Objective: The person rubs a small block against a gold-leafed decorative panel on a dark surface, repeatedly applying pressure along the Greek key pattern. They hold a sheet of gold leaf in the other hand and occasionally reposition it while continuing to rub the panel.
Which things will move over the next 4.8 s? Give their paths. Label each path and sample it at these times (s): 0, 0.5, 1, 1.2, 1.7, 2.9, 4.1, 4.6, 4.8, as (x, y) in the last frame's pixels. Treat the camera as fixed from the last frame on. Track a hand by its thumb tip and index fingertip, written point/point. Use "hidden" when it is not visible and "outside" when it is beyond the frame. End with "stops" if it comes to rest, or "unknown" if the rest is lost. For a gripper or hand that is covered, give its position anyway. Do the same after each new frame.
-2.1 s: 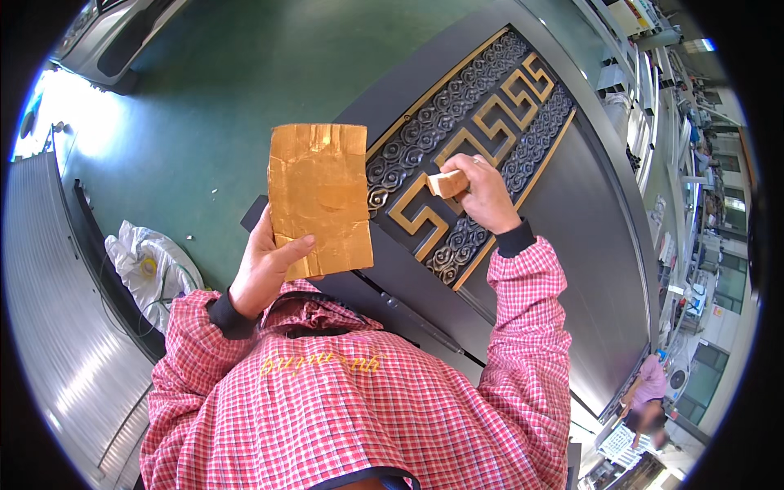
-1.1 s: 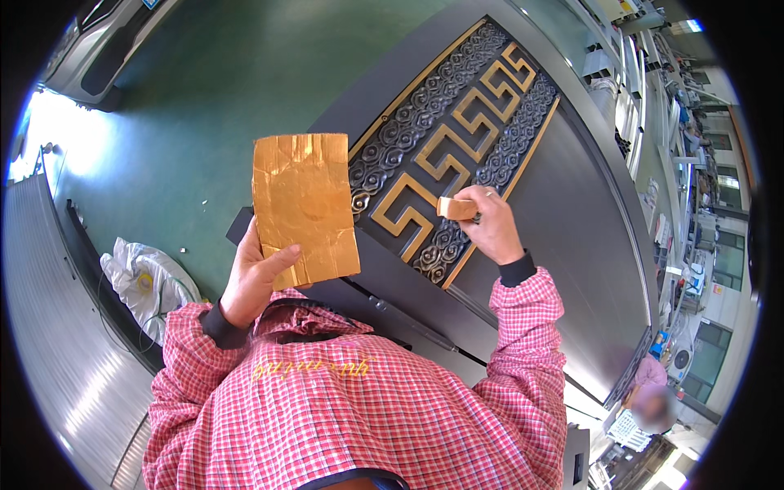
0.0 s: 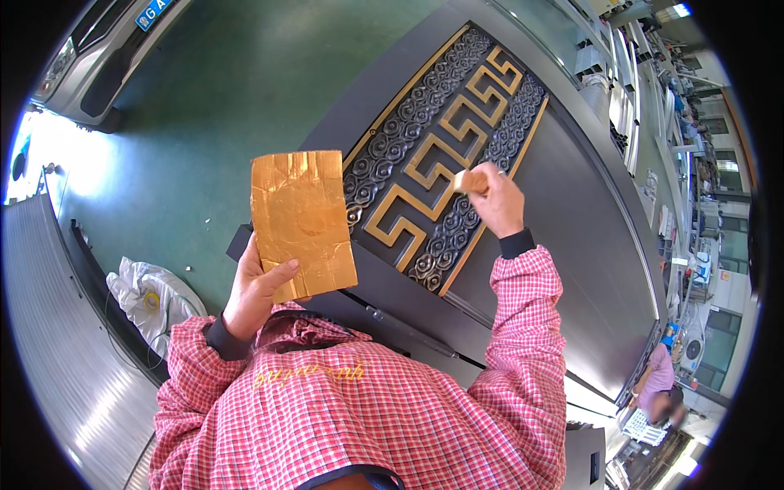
gold-painted cardboard sheet: (303, 224) (328, 223) (337, 216) (309, 216) (297, 223) stops
small gold-stained sponge block: (472, 183) (405, 197) (379, 234) (472, 164) (452, 175) (468, 177) (440, 181) (425, 167) (431, 157)
left hand: (295, 263)/(284, 220) (313, 255)/(303, 211) (324, 256)/(312, 208) (298, 252)/(290, 210) (287, 256)/(279, 219) stops
right hand: (470, 188)/(477, 174) (403, 212)/(410, 181) (388, 237)/(377, 214) (467, 173)/(478, 156) (453, 183)/(458, 167) (475, 179)/(474, 167) (451, 182)/(444, 170) (429, 172)/(432, 157) (432, 166)/(438, 147)

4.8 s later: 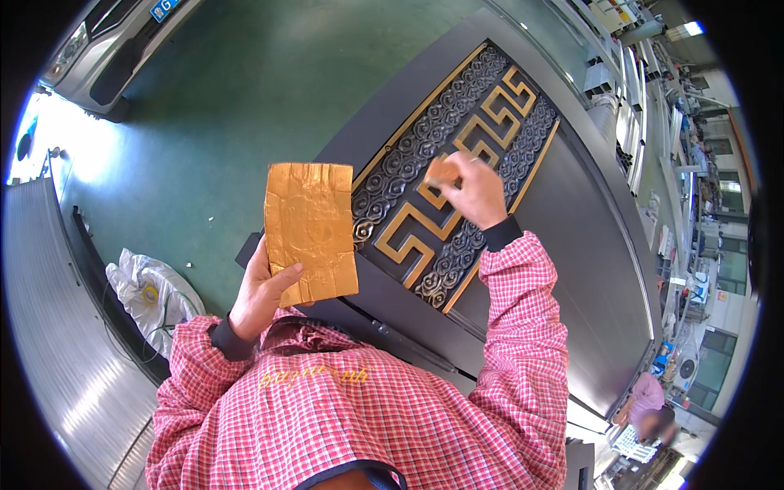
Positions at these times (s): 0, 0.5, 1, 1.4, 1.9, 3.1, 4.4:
small gold-stained sponge block: (442, 173) (448, 160) (451, 156) (470, 148) (474, 159) (465, 167) (498, 167)
right hand: (443, 182)/(449, 164) (446, 169)/(458, 155) (451, 162)/(458, 148) (474, 153)/(474, 138) (483, 157)/(474, 149) (473, 163)/(467, 156) (494, 170)/(506, 161)

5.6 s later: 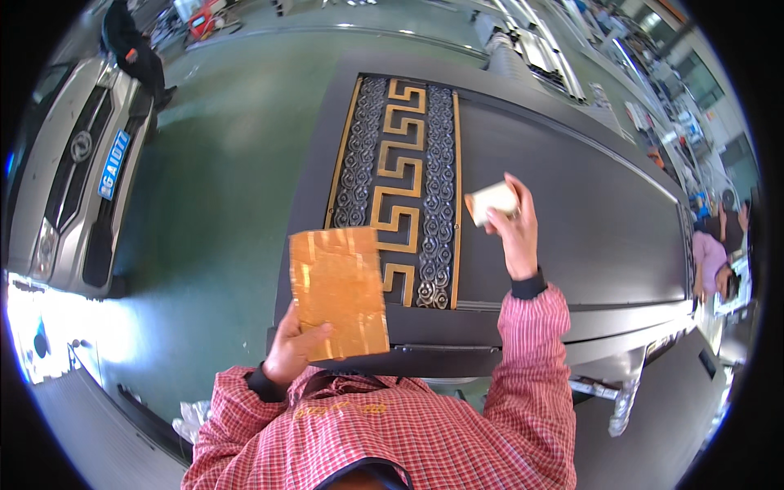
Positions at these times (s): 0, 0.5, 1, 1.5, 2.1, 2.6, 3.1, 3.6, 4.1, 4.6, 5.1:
gold-painted cardboard sheet: (338, 293) (381, 389) (386, 444) (374, 436) (357, 426) (351, 433) (338, 443) (332, 450) stops
small jar of gold paint: hidden hidden (321, 444) (321, 444) (307, 420) (302, 434) (310, 458) (319, 458) stops
left hand: (328, 329)/(326, 292) (351, 402)/(374, 373) (368, 446)/(382, 435) (363, 434)/(374, 428) (352, 422)/(360, 421) (346, 429)/(354, 428) (335, 437)/(343, 438) (328, 443)/(337, 445) stops
right hand: (489, 210)/(508, 178) (397, 397)/(409, 392) (371, 452)/(378, 444) (301, 430)/(298, 436) (310, 412)/(304, 424) (309, 429)/(304, 437) (312, 450)/(316, 466) (316, 453)/(326, 468) stops

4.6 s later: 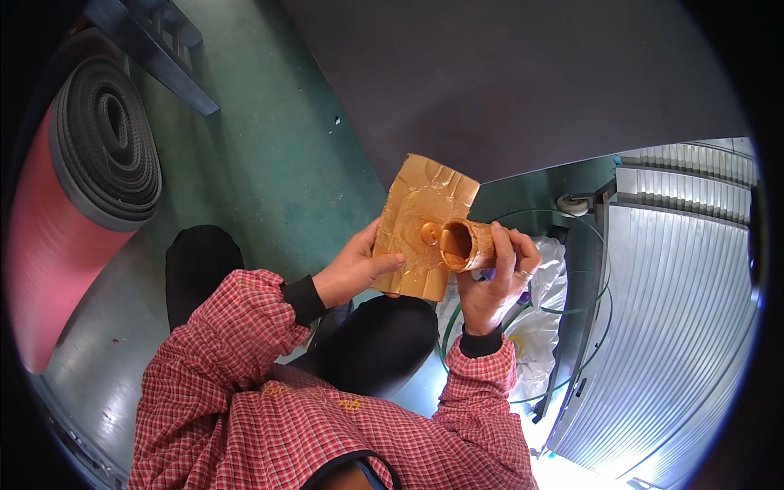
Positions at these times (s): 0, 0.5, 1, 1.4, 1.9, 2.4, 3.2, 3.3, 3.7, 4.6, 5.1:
gold-painted cardboard sheet: (421, 228) (408, 223) (388, 213) (348, 202) (368, 213) (629, 410) hidden hidden hidden hidden hidden
small jar of gold paint: (470, 245) (472, 243) (443, 238) (415, 248) (440, 254) (440, 254) (440, 254) (440, 254) (440, 254) hidden hidden
left hand: (406, 255)/(402, 217) (389, 252)/(388, 212) (368, 243)/(368, 210) (332, 233)/(328, 201) (344, 256)/(342, 212) outside/(526, 412) unknown
right hand: (460, 256)/(493, 226) (454, 255)/(491, 225) (422, 240)/(443, 230) (397, 245)/(419, 239) (411, 324)/(398, 324) (428, 376)/(428, 340) unknown

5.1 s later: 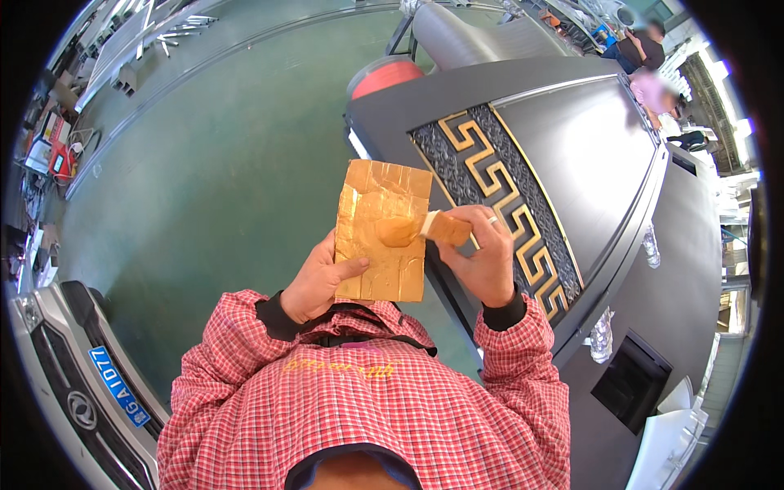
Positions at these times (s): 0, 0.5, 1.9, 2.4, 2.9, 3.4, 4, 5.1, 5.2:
gold-painted cardboard sheet: (382, 232) (349, 129) (373, 75) (374, 75) (378, 75) stops
small gold-stained sponge block: (446, 229) (469, 156) (438, 147) (437, 145) (423, 152) (440, 150) (440, 163) (456, 152) (456, 150)
left hand: (368, 259)/(370, 224) (331, 147)/(336, 128) (354, 77)/(361, 74) (355, 75)/(361, 74) unknown
right hand: (442, 245)/(446, 219) (460, 162)/(479, 150) (437, 155)/(450, 141) (438, 154)/(451, 140) (424, 161)/(436, 147) (439, 156)/(452, 148) (439, 172)/(453, 160) (448, 156)/(463, 143) (450, 154)/(464, 143)

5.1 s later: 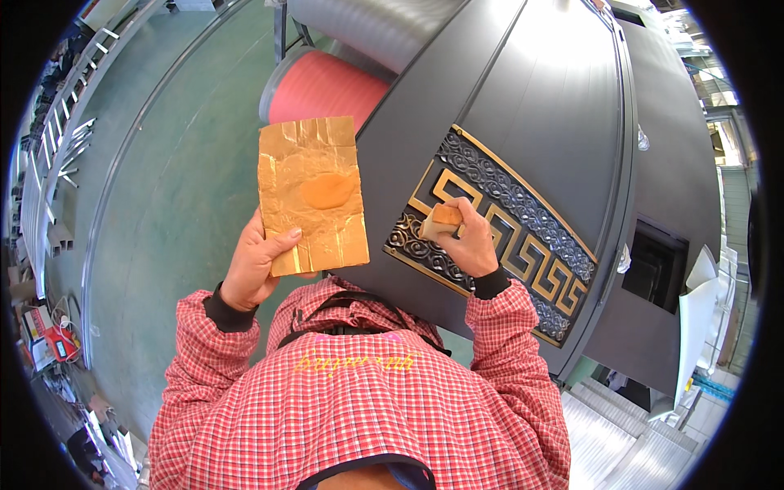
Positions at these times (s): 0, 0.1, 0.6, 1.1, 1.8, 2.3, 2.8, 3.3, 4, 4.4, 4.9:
gold-painted cardboard sheet: (312, 196) (313, 195) (312, 195) (312, 196) (310, 194) (300, 196) (235, 218) (224, 227) (233, 223) (231, 225) (230, 209)
small gold-stained sponge block: (441, 223) (440, 221) (438, 234) (424, 245) (447, 252) (475, 227) (347, 179) (308, 218) (308, 214) (311, 194) (501, 136)
left hand: (295, 226)/(294, 193) (295, 225)/(295, 192) (295, 225)/(293, 193) (294, 227)/(292, 194) (294, 226)/(293, 194) (282, 230)/(281, 197) (231, 252)/(226, 219) (223, 260)/(219, 230) (228, 257)/(224, 223) (227, 256)/(222, 225) (222, 243)/(219, 216)
right hand: (434, 233)/(445, 207) (436, 230)/(446, 207) (442, 249)/(431, 219) (432, 257)/(418, 222) (457, 264)/(434, 233) (487, 242)/(463, 206) (377, 181)/(324, 153) (327, 220)/(288, 199) (322, 220)/(287, 199) (324, 196)/(288, 168) (485, 142)/(504, 125)

